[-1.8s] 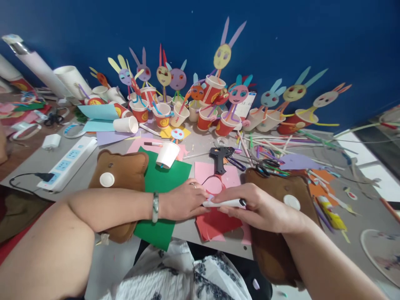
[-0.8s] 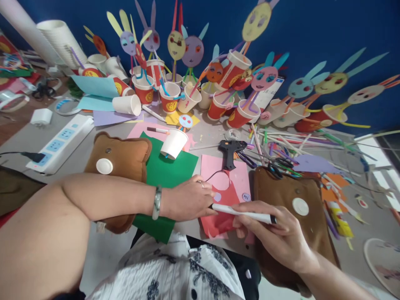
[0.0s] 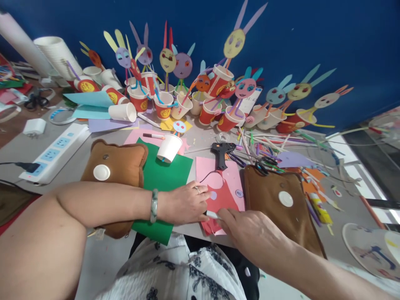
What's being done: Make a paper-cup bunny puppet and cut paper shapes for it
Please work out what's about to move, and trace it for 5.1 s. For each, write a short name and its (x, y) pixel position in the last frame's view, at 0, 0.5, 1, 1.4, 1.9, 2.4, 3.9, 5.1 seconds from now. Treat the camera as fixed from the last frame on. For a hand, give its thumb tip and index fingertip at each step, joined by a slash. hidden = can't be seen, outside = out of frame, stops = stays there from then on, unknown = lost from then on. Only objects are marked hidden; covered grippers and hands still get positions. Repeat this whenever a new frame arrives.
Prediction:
white marker pen: (213, 215) (215, 217) (270, 186) (240, 200) (226, 210) (225, 206) (248, 207) (241, 207)
left hand: (211, 221)/(201, 207) (206, 218)/(198, 207) (206, 216)/(199, 203) (205, 214)/(203, 204) (203, 209)/(203, 206) (203, 211)/(203, 207) (201, 213)/(198, 207) (200, 209)/(198, 207)
right hand: (223, 222)/(228, 227) (240, 218)/(236, 224) (274, 209)/(257, 190) (225, 203)/(230, 200) (220, 208)/(216, 210) (220, 206)/(217, 207) (233, 200)/(228, 188) (223, 198)/(223, 197)

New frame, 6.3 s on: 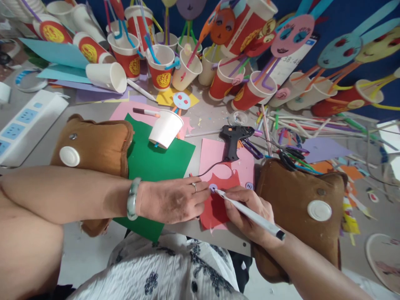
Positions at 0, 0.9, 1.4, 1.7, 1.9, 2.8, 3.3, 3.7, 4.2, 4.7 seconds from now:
white marker pen: (249, 213) (242, 209) (243, 212) (245, 210) (243, 210) (245, 208) (246, 210) (249, 209) stops

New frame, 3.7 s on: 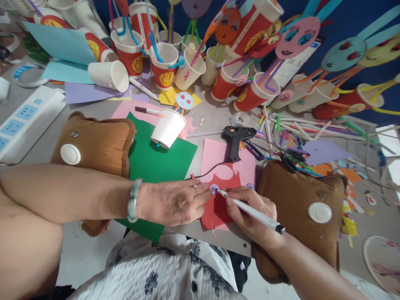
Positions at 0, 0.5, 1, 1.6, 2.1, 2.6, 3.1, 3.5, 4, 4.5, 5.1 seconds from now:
white marker pen: (251, 211) (249, 210) (251, 210) (254, 211) (252, 211) (249, 208) (252, 211) (250, 211) (276, 219) (269, 217) (261, 215)
black marker cap: hidden hidden hidden hidden hidden hidden hidden hidden hidden (201, 216) (206, 201)
left hand: (200, 206)/(202, 202) (200, 206)/(203, 202) (199, 206)/(202, 202) (200, 206)/(202, 202) (199, 205)/(202, 202) (200, 205)/(202, 202) (199, 206)/(201, 202) (199, 205)/(202, 202) (200, 210)/(199, 203) (204, 218)/(200, 208) (211, 208)/(203, 204)
right hand: (229, 195)/(230, 199) (228, 195)/(229, 198) (229, 194)/(230, 197) (230, 195)/(231, 197) (230, 194)/(230, 198) (227, 194)/(229, 197) (230, 196)/(230, 199) (229, 196)/(229, 200) (246, 201)/(251, 201) unknown

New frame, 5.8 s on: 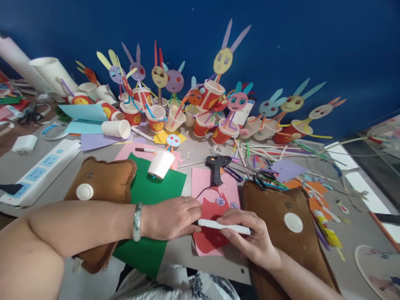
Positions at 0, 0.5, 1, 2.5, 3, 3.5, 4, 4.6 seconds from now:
white marker pen: (225, 227) (214, 231) (213, 228) (209, 215) stops
black marker cap: (196, 223) hidden hidden (186, 211) stops
small purple paper circle: (220, 202) hidden hidden hidden hidden hidden (202, 178) (200, 194)
small purple paper circle: (234, 206) (234, 206) (234, 206) hidden hidden hidden (209, 180) hidden
left hand: (203, 234)/(195, 223) (205, 225)/(202, 220) (206, 221)/(205, 219) (198, 232)/(194, 209) (195, 194)/(189, 190) (193, 160)/(189, 160) (204, 183)/(205, 175) (202, 185)/(202, 187)
right hand: (222, 228)/(219, 224) (214, 236)/(208, 231) (213, 233)/(208, 230) (248, 202)/(246, 201) (234, 198)/(235, 195) (237, 198)/(235, 198) (205, 180)/(213, 182) (203, 191)/(210, 191)

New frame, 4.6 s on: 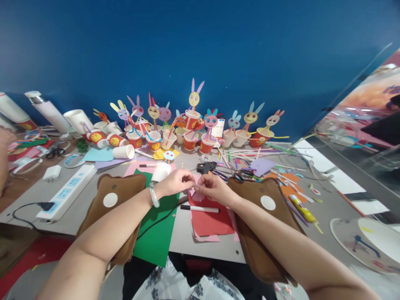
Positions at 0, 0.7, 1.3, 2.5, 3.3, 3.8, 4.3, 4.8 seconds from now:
yellow glue stick: (303, 210) (303, 210) (303, 210) (303, 210) (303, 209) (283, 184) (201, 172) (201, 175)
left hand: (194, 184)/(194, 186) (191, 182)/(190, 184) (190, 183)/(190, 185) (192, 185)/(190, 188) (193, 183)/(191, 186) (193, 182)/(191, 185) (195, 181)/(193, 183) (199, 192)/(198, 194)
right hand: (193, 186)/(200, 188) (226, 163)/(225, 164) (219, 163)/(220, 163) (272, 175)/(270, 175) (294, 204)/(308, 208) (281, 187)/(287, 189) (200, 177)/(205, 175) (199, 182)/(200, 181)

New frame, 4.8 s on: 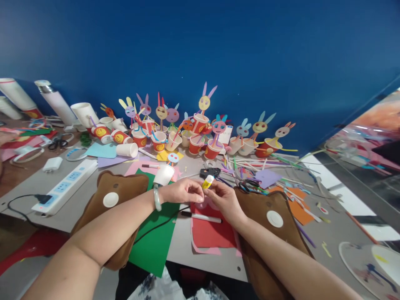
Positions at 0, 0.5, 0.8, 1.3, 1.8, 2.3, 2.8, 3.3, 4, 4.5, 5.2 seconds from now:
yellow glue stick: (207, 182) (209, 184) (210, 186) (209, 187) (206, 180) (205, 176) (209, 180) (246, 180) (230, 191) (227, 189) (240, 174)
left hand: (204, 200)/(202, 201) (205, 201)/(200, 202) (204, 204)/(200, 203) (204, 204)/(200, 203) (203, 195)/(200, 196) (207, 191)/(202, 193) (208, 198)/(205, 200) (196, 170)/(194, 174) (195, 174)/(194, 179) (182, 156)/(180, 161) (195, 179)/(193, 181)
right hand: (203, 189)/(204, 188) (221, 180)/(218, 178) (219, 180)/(218, 183) (219, 179)/(219, 185) (227, 175)/(224, 176) (220, 187)/(214, 180) (213, 198)/(200, 183) (235, 178)/(245, 176) (234, 207)/(224, 197) (232, 204)/(223, 196) (234, 187)/(231, 176)

